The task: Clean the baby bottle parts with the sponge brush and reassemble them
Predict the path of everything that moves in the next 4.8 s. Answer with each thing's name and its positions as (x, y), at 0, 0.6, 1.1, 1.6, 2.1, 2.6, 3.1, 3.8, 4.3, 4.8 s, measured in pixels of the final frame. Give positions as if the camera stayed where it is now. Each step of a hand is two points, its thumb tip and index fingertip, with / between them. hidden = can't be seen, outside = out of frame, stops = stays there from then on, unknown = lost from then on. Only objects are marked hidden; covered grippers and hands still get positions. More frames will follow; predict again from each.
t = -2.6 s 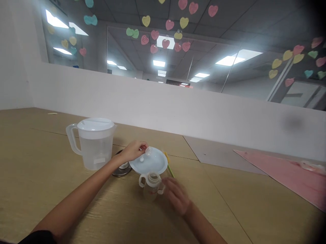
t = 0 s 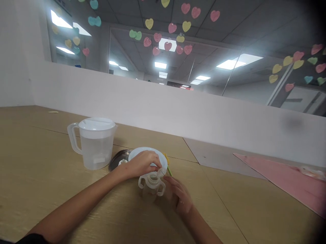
thin wire straw brush: hidden (167, 170) (162, 172) (161, 170) (163, 172) (160, 168) (159, 166) stops
clear bottle straw with disc and white weight: (160, 171) (161, 171) (159, 173) (155, 169) (158, 173) (153, 164) (147, 159) (140, 153) (145, 156) (162, 160)
left hand: (159, 169)/(162, 171) (160, 169)/(161, 171) (158, 169)/(158, 171) (153, 163)/(152, 166) (159, 167)/(157, 170) (153, 160)/(154, 161) (149, 157)/(149, 158) (139, 148)/(140, 151) (149, 157)/(150, 158) (162, 162)/(163, 164)

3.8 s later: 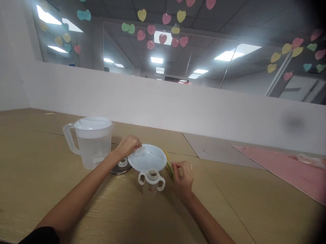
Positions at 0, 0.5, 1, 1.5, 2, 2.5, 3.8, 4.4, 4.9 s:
clear bottle straw with disc and white weight: (140, 150) (145, 153) (161, 156) (162, 157) (156, 174) (152, 175) stops
white bottle collar with nipple: (123, 163) (123, 163) hidden hidden hidden hidden (165, 170) stops
left hand: (139, 146)/(140, 148) (149, 154)/(150, 155) (162, 158)/(163, 160) (162, 159)/(163, 162) (154, 170)/(159, 170) unknown
right hand: (175, 164)/(174, 167) (167, 165)/(168, 169) (166, 166)/(166, 169) (166, 167)/(165, 169) (166, 167)/(165, 170) (168, 166)/(166, 163) (160, 177)/(169, 160) (162, 178)/(169, 164) (160, 175)/(167, 164)

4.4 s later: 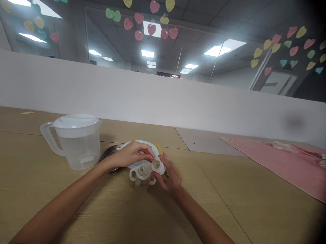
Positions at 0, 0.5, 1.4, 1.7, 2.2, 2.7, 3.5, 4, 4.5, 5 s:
white bottle collar with nipple: (158, 165) (158, 165) (161, 167) (161, 167) (160, 167) (159, 161) (148, 166) stops
left hand: (154, 157)/(155, 160) (156, 162)/(158, 158) (161, 169)/(156, 168) (161, 168)/(160, 162) (160, 166)/(166, 156) (144, 177)/(156, 149) (144, 182)/(157, 157) (142, 179)/(155, 158) (143, 179)/(147, 165) (141, 180)/(148, 165)
right hand: (155, 171)/(161, 158) (153, 168)/(159, 157) (154, 169)/(159, 156) (155, 167)/(160, 156) (153, 169)/(159, 156) (157, 166)/(159, 155) (149, 171)/(150, 163) (149, 182)/(143, 181) (154, 180)/(149, 178) (152, 183)/(145, 179)

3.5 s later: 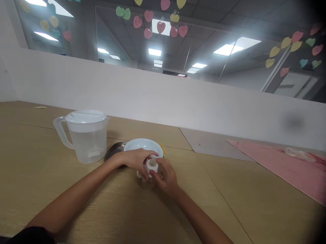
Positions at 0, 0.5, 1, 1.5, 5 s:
left hand: (147, 180)/(160, 156) (145, 177)/(159, 158) (146, 177)/(151, 164) (144, 178)/(151, 164) (147, 146)/(157, 138)
right hand: (153, 170)/(154, 161) (152, 180)/(146, 179) (157, 178)/(152, 176) (155, 181)/(149, 177) unknown

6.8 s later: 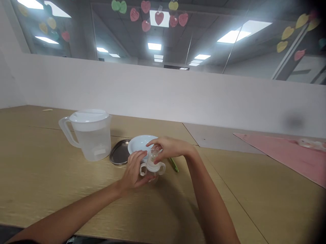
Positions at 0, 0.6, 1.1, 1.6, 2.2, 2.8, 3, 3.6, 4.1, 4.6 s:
clear dome bottle cap: (155, 153) (152, 155) (148, 156) (148, 155) (148, 156) (152, 135) (155, 137) hidden hidden hidden
right hand: (155, 164)/(146, 148) (152, 163)/(148, 155) (146, 170)/(145, 157) (144, 169)/(142, 156) (144, 167)/(143, 150) (145, 139)/(148, 131) (148, 139)/(153, 135) (143, 152)/(148, 156) (144, 162)/(151, 161) (147, 156)/(154, 156)

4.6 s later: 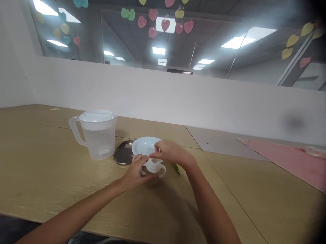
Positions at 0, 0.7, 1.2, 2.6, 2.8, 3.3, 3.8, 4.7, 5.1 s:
clear bottle straw with disc and white weight: hidden (153, 157) (152, 146) (149, 154) hidden hidden hidden hidden hidden
white bottle collar with nipple: (154, 163) (156, 144) (155, 134) (148, 147) (135, 150) (134, 150) (133, 149) hidden hidden
left hand: (155, 175)/(154, 158) (152, 175)/(148, 151) (146, 166)/(150, 153) (142, 157)/(143, 146) (140, 154)/(137, 140) (138, 153)/(137, 142) (137, 151)/(137, 141) (141, 154)/(140, 152) (115, 140)/(100, 130)
right hand: (151, 156)/(158, 157) (163, 139)/(156, 139) (163, 130)/(159, 129) (153, 142)/(153, 143) (141, 147)/(142, 147) (140, 151)/(138, 146) (140, 147)/(138, 146) (163, 157)/(160, 156) (163, 157)/(161, 154)

